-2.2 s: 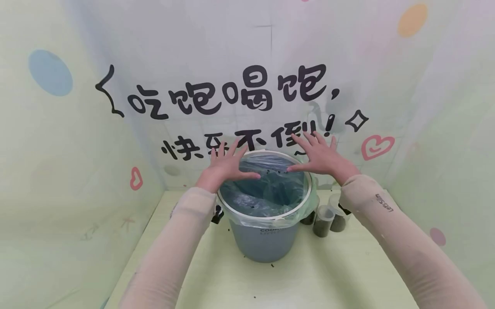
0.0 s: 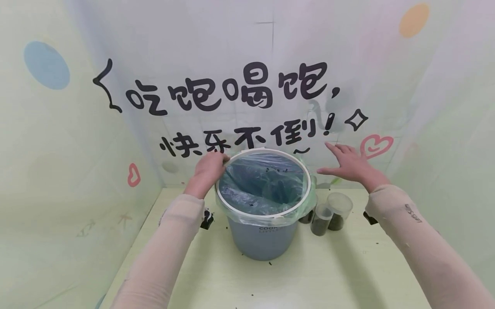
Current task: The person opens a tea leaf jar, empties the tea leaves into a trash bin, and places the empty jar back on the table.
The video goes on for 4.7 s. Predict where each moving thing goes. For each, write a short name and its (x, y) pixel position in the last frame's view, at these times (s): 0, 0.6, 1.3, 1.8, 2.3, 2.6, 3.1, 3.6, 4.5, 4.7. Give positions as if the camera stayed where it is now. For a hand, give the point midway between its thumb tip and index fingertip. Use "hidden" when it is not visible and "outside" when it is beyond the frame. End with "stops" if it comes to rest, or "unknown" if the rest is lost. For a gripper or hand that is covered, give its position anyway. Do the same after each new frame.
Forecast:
right hand: (315, 157) (328, 161) (334, 168) (339, 174) (344, 180) (346, 183) (349, 189) (351, 194) (350, 203) (349, 205)

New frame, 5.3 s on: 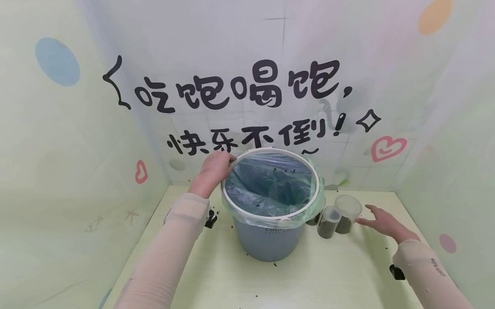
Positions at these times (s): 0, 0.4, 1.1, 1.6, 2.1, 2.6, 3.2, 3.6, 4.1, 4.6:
right hand: (355, 212) (352, 214) (351, 215) (348, 216) (343, 216) (342, 217) stops

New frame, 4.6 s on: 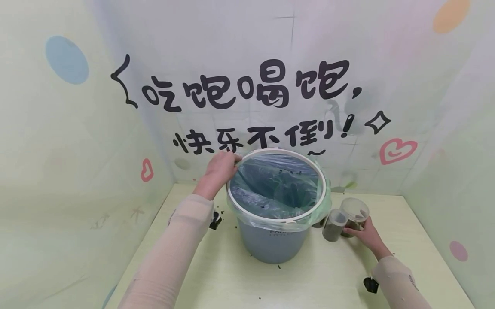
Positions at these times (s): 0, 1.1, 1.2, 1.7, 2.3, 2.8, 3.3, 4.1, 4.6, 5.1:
wide clear plastic jar of tea leaves with lid: (353, 217) (353, 217) (353, 217) (354, 217) (355, 217) (357, 218) (359, 218) (363, 218) (365, 218) (368, 218)

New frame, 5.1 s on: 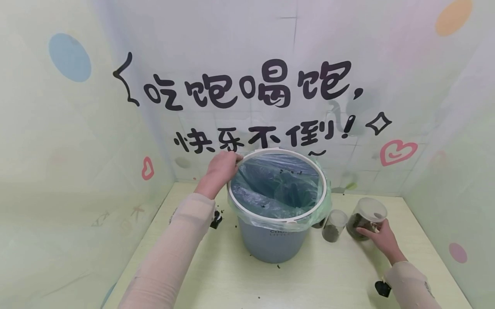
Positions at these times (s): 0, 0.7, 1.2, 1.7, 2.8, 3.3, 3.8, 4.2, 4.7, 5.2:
wide clear plastic jar of tea leaves with lid: (367, 219) (370, 218) (372, 217) (375, 214) (379, 209) (381, 207) (382, 203) (383, 201) (384, 197) (384, 194)
right hand: (361, 221) (363, 219) (365, 219) (366, 217) (370, 215) (371, 212) (372, 210) (373, 208) (374, 204) (374, 200)

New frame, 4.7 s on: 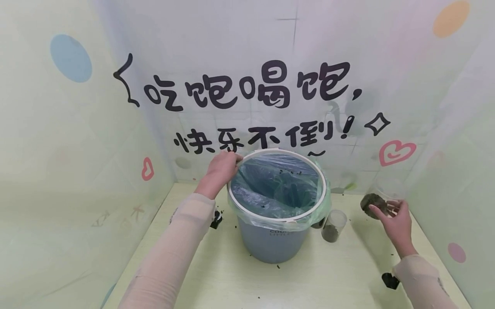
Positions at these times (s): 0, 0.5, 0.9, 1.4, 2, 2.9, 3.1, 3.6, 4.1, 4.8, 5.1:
wide clear plastic jar of tea leaves with lid: (383, 197) (383, 194) (381, 190) (377, 186) (376, 184) (373, 181) (372, 181) (372, 180) (371, 180) (367, 177) (366, 175)
right hand: (373, 204) (373, 200) (370, 197) (368, 194) (367, 191) (364, 188) (363, 187) (363, 187) (363, 186) (357, 182) (355, 180)

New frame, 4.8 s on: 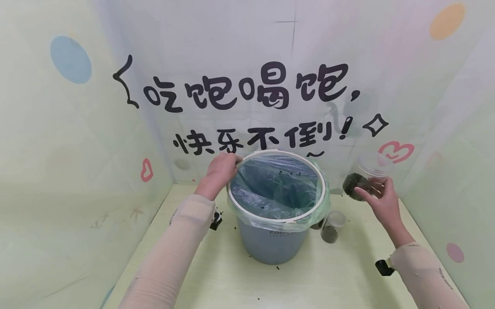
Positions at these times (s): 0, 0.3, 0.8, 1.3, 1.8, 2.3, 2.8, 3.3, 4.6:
wide clear plastic jar of tea leaves with lid: (367, 177) (365, 175) (361, 172) (351, 169) (345, 164) (346, 160) (335, 157) (318, 157) (302, 168)
left hand: (234, 163) (235, 163) (234, 163) (233, 163) (237, 161) (244, 158) (253, 155) (269, 153) (287, 154)
right hand: (356, 182) (355, 180) (349, 179) (341, 175) (337, 171) (338, 165) (329, 160) (313, 159) (299, 170)

